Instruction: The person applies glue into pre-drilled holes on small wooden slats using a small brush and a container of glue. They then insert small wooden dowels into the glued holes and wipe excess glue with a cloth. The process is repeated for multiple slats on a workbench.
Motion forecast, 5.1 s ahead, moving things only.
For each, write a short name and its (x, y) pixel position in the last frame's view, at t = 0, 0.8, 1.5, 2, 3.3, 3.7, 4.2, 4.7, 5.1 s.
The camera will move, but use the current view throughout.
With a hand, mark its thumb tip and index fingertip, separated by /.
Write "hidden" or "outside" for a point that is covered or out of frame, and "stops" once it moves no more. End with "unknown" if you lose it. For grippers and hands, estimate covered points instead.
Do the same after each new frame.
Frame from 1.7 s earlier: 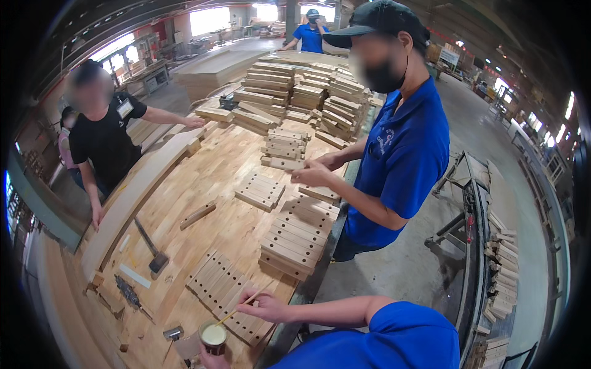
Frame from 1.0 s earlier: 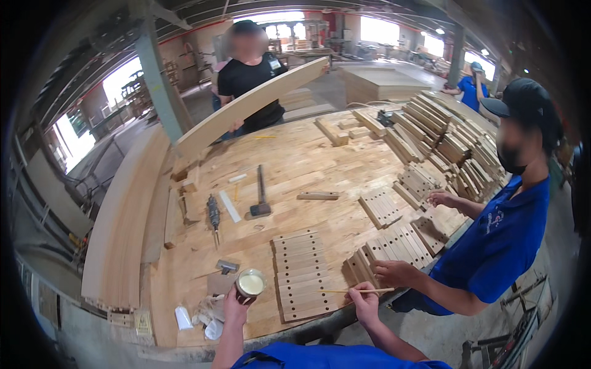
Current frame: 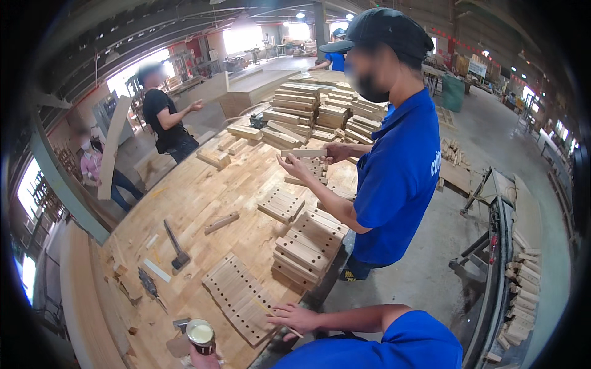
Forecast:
cut plastic glue container: (201, 337) (198, 345) (200, 343) (208, 340) (214, 335) (230, 336) (237, 337) (229, 332) (222, 334)
thin wooden glue stick: (279, 319) (262, 323) (258, 308) (259, 310) (228, 297) (241, 322) (240, 326) (230, 319) (241, 304)
left hand: (203, 343)/(196, 337) (186, 350)/(190, 343) (188, 349)/(192, 343) (193, 343)/(198, 337) (199, 340)/(204, 335) (215, 340)/(220, 337) (220, 346)/(226, 343) (212, 340)/(217, 335) (209, 343)/(214, 337)
right hand: (283, 339)/(264, 317) (270, 326)/(255, 319) (276, 333)/(252, 314) (273, 325)/(252, 307) (220, 301)/(215, 295) (238, 323)/(239, 319) (239, 328)/(242, 326) (228, 311)/(233, 314) (240, 300)/(240, 301)

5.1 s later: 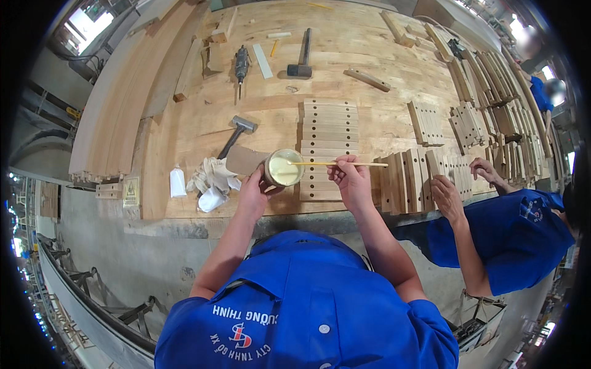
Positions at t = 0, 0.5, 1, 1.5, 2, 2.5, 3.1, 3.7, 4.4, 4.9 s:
cut plastic glue container: (282, 169) (284, 172) (262, 172) (262, 175) (267, 176) (289, 182) (295, 179) (270, 177) (263, 180) (256, 186)
thin wooden glue stick: (338, 164) (337, 171) (337, 185) (326, 182) (312, 183) (330, 177) (332, 181) (339, 197) (321, 192) (310, 201)
left hand: (260, 166)/(269, 163) (260, 169)/(268, 167) (241, 174)/(248, 171) (241, 177)/(248, 173) (245, 177)/(250, 173) (265, 177)/(271, 175) (271, 175)/(279, 173) (249, 176)/(256, 174) (242, 181)/(250, 177) (244, 190)/(246, 179)
right hand: (343, 160)/(340, 161) (346, 167)/(343, 174) (331, 185)/(335, 185) (321, 183)/(327, 184) (315, 183)/(320, 182) (320, 178)/(324, 177) (340, 177)/(339, 184) (331, 195)/(337, 196) (319, 192)/(328, 193) (319, 200)/(312, 196)

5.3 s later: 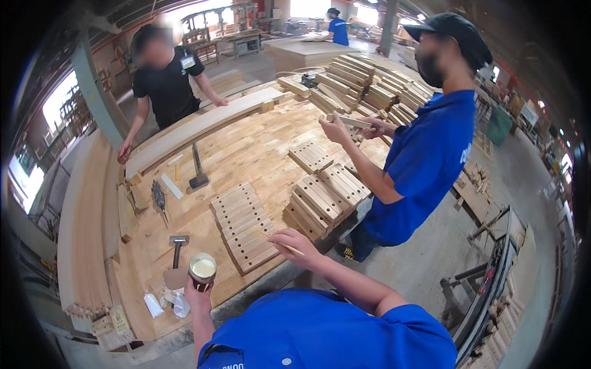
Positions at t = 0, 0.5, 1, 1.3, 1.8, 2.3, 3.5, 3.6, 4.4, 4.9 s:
cut plastic glue container: (202, 270) (192, 278) (172, 339) (177, 318) (219, 277) (201, 269) (224, 214) (222, 213) (220, 219) (218, 231)
thin wooden glue stick: (281, 244) (298, 275) (181, 209) (177, 167) (210, 138) (203, 159) (244, 197) (243, 199) (256, 168) (244, 176)
left hand: (187, 276)/(192, 271) (177, 285)/(183, 278) (164, 347)/(167, 339) (166, 322)/(169, 314) (206, 287)/(209, 279) (189, 283)/(192, 276) (203, 218)/(212, 216) (202, 218)/(211, 216) (204, 223)/(210, 224) (202, 236)/(209, 235)
right hand: (277, 246)/(272, 241) (291, 272)/(288, 259) (188, 222)/(176, 206) (185, 185)/(177, 167) (218, 160)/(211, 143) (207, 173)/(200, 159) (249, 187)/(248, 192) (251, 188)/(249, 193) (250, 168)/(254, 171) (242, 176)/(246, 176)

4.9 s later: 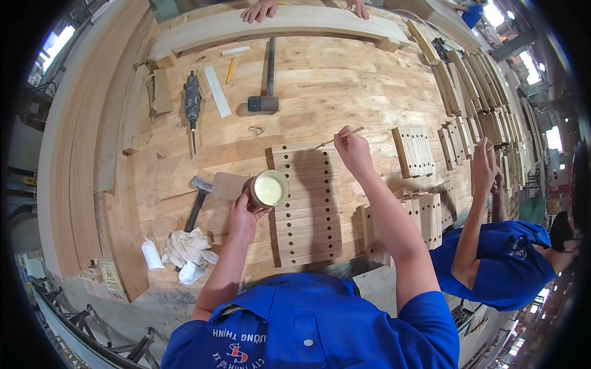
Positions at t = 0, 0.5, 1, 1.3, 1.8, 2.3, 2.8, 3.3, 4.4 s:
cut plastic glue container: (268, 190) (268, 192) (272, 191) (278, 178) (287, 173) (292, 167) (297, 163) (302, 137) (303, 143)
thin wooden glue stick: (340, 137) (338, 132) (323, 146) (351, 158) (341, 170) (346, 168) (342, 169) (364, 149) (336, 150)
left hand: (244, 191)/(252, 187) (245, 192)/(250, 190) (248, 190)/(253, 188) (252, 175)/(260, 174) (261, 168)/(267, 167) (267, 161)/(274, 162) (273, 154)/(279, 158) (291, 119)/(303, 129) (295, 125)/(302, 136)
right hand: (336, 136)/(342, 139) (332, 133)/(338, 135) (332, 141)/(333, 138) (342, 157)/(342, 157) (343, 167)/(343, 167) (350, 164)/(350, 167) (343, 164)/(341, 170) (354, 145)/(360, 151) (335, 148)/(340, 147)

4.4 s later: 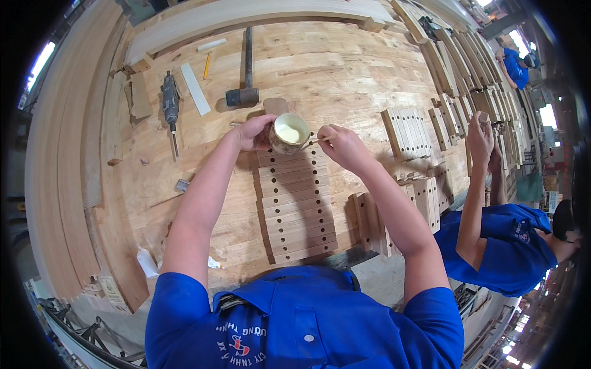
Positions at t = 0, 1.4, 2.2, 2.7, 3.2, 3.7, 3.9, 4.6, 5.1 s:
cut plastic glue container: (288, 134) (285, 139) (286, 144) (285, 143) (288, 145) (285, 144) (286, 143) (284, 144) (280, 150)
thin wooden glue stick: (322, 139) (365, 140) (329, 141) (354, 141) (338, 146) (335, 148) (326, 149) (354, 150) (339, 156)
left hand: (278, 116)/(286, 126) (269, 119)/(274, 130) (277, 122)/(278, 135) (274, 121)/(277, 135) (273, 120)/(276, 134) (271, 118)/(271, 132) (272, 118)/(272, 132) (271, 123)/(274, 135) (274, 127)/(274, 138)
right hand: (320, 137)/(326, 136) (361, 132)/(363, 139) (322, 142)/(331, 145) (337, 141)/(340, 140) (341, 140)/(342, 145) (330, 144)/(333, 146) (330, 145)/(330, 148) (359, 142)/(356, 151) (331, 155)/(337, 158)

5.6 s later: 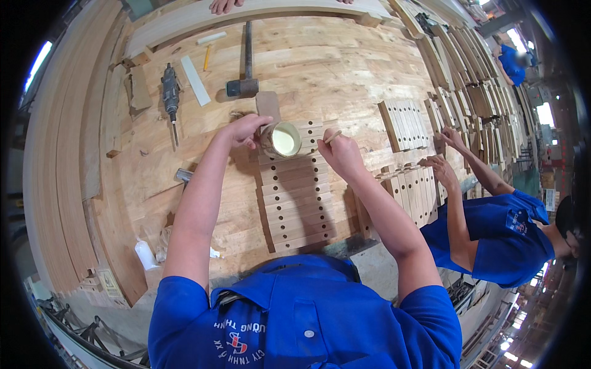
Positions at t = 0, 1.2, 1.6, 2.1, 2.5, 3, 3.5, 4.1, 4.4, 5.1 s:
cut plastic glue container: (280, 140) (286, 138) (281, 152) (292, 189) (293, 190) (284, 176) (283, 173) (279, 163) (279, 161) (290, 194)
thin wooden glue stick: (328, 140) (335, 144) (357, 147) (339, 156) (328, 153) (361, 162) (326, 174) (328, 170) (331, 167) (362, 168)
left hand: (273, 117)/(273, 129) (274, 115)/(275, 128) (275, 126)/(274, 139) (290, 163)/(284, 176) (292, 164)/(284, 175) (270, 153)/(268, 165) (265, 150)/(266, 161) (263, 141)/(262, 152) (260, 140)/(263, 152) (277, 171)/(277, 182)
right hand: (321, 142)/(329, 144) (341, 136)/(340, 140) (361, 140)/(360, 147) (329, 154)/(339, 157) (321, 152)/(331, 154) (350, 161)/(353, 163) (338, 166)/(336, 172) (328, 168)/(330, 167) (335, 165)/(335, 167) (356, 162)/(358, 167)

